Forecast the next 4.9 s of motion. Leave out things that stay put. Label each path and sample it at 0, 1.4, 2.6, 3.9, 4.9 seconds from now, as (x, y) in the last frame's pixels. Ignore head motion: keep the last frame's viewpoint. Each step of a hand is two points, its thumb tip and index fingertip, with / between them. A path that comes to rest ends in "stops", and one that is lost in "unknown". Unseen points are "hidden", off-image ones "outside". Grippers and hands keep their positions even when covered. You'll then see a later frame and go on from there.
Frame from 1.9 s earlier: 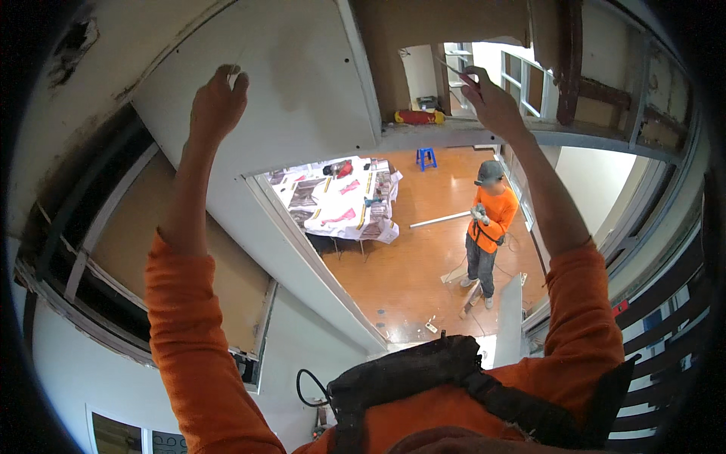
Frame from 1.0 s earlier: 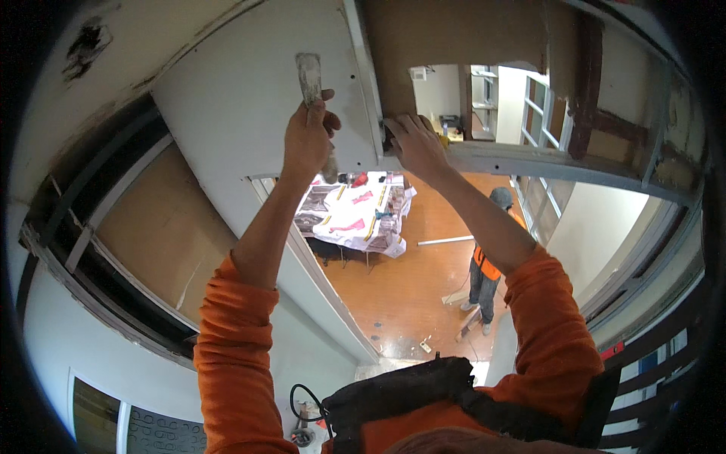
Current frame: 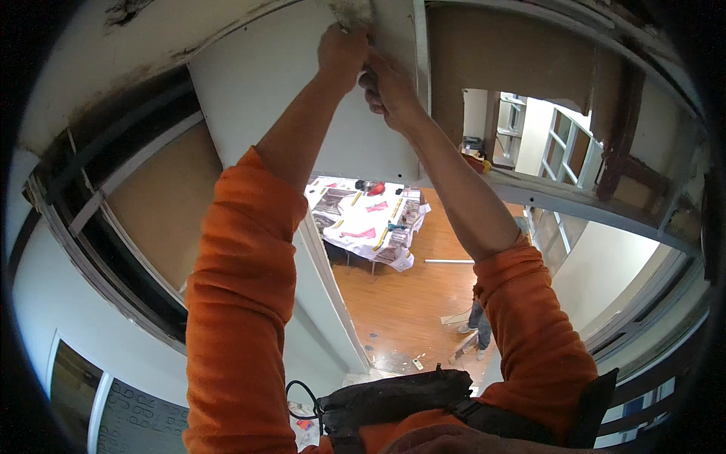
metal putty knife: (358, 32) (362, 53) (384, 50) hidden (370, 10)
left hand: (365, 28)/(357, 33) (362, 9)/(333, 17) (375, 40)/(386, 61) (285, 342)/(284, 334) (327, 428)/(327, 427)
right hand: (370, 52)/(360, 67) (370, 30)/(355, 49) (401, 69)/(408, 68) outside (388, 30)/(400, 12)

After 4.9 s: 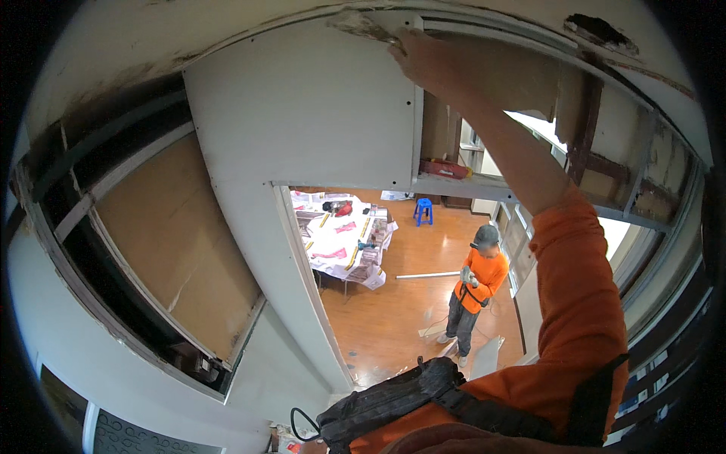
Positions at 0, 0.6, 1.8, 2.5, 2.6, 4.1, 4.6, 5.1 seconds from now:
metal putty knife: (377, 33) hidden (94, 186) (99, 181) (100, 181) (96, 185) (96, 185) (89, 180)
red utility knife: (444, 170) hidden (456, 177) (328, 33) (329, 34) (397, 38) (372, 38) (278, 104)
left hand: (330, 444)/(330, 443) (335, 364)/(335, 360) (98, 192)/(88, 188) (95, 188)/(90, 190) (95, 188)/(90, 190) (94, 190)/(87, 186) (92, 191)/(85, 188) (96, 181)/(90, 190)
right hand: (393, 52)/(401, 37) (384, 159)/(373, 149) (465, 183)/(464, 177) (326, 40)/(339, 40) (330, 39)/(341, 40) (420, 36)/(403, 33) (397, 17)/(403, 12) (290, 72)/(291, 76)

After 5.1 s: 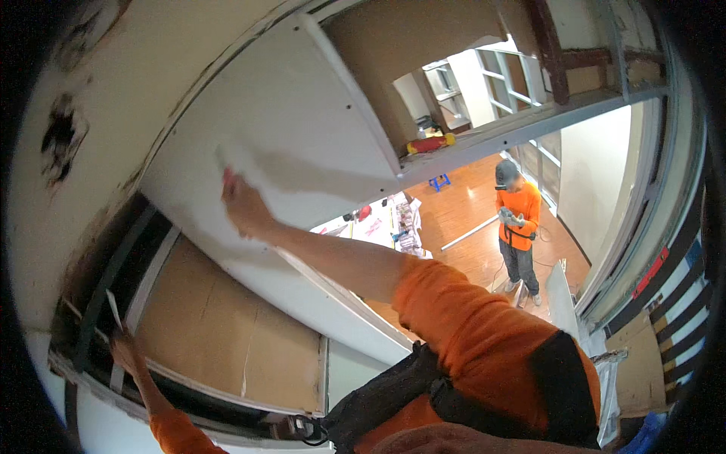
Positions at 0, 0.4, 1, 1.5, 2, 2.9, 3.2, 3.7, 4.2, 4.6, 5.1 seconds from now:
red utility knife: (229, 179) (306, 35) (211, 155) (289, 37) (315, 45) (246, 82) (286, 84) (326, 31) (314, 46) (244, 53) (220, 73)
right hand: (220, 144)/(226, 145) (297, 29)/(302, 22) (208, 153)/(212, 154) (281, 25)/(288, 23) (301, 43)/(296, 61) (235, 93)/(237, 102) (268, 84)/(268, 95) (311, 22)/(313, 26) (303, 31)/(304, 37) (240, 26)/(256, 23) (211, 57)/(213, 56)

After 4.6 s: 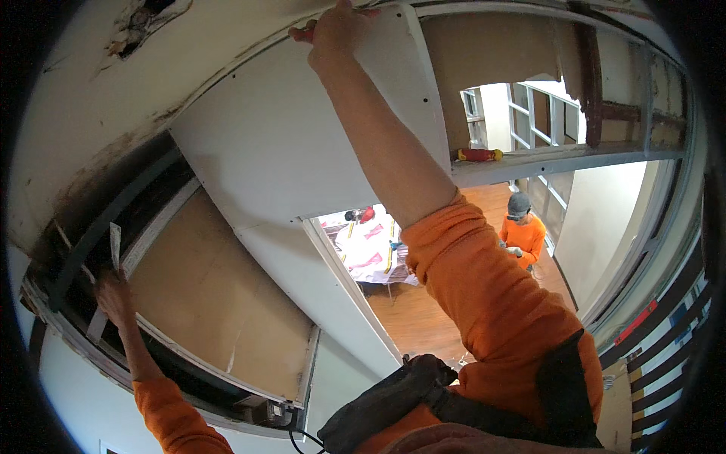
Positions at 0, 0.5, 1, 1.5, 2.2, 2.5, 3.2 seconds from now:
red utility knife: (331, 23) (297, 34) (315, 25) (288, 82) (387, 293) (311, 91) (186, 205)
right hand: outside (295, 15)/(294, 16) (315, 6)/(300, 13) (296, 66)/(285, 85) (382, 302)/(383, 288) (297, 101)/(302, 110) (188, 204)/(194, 206)

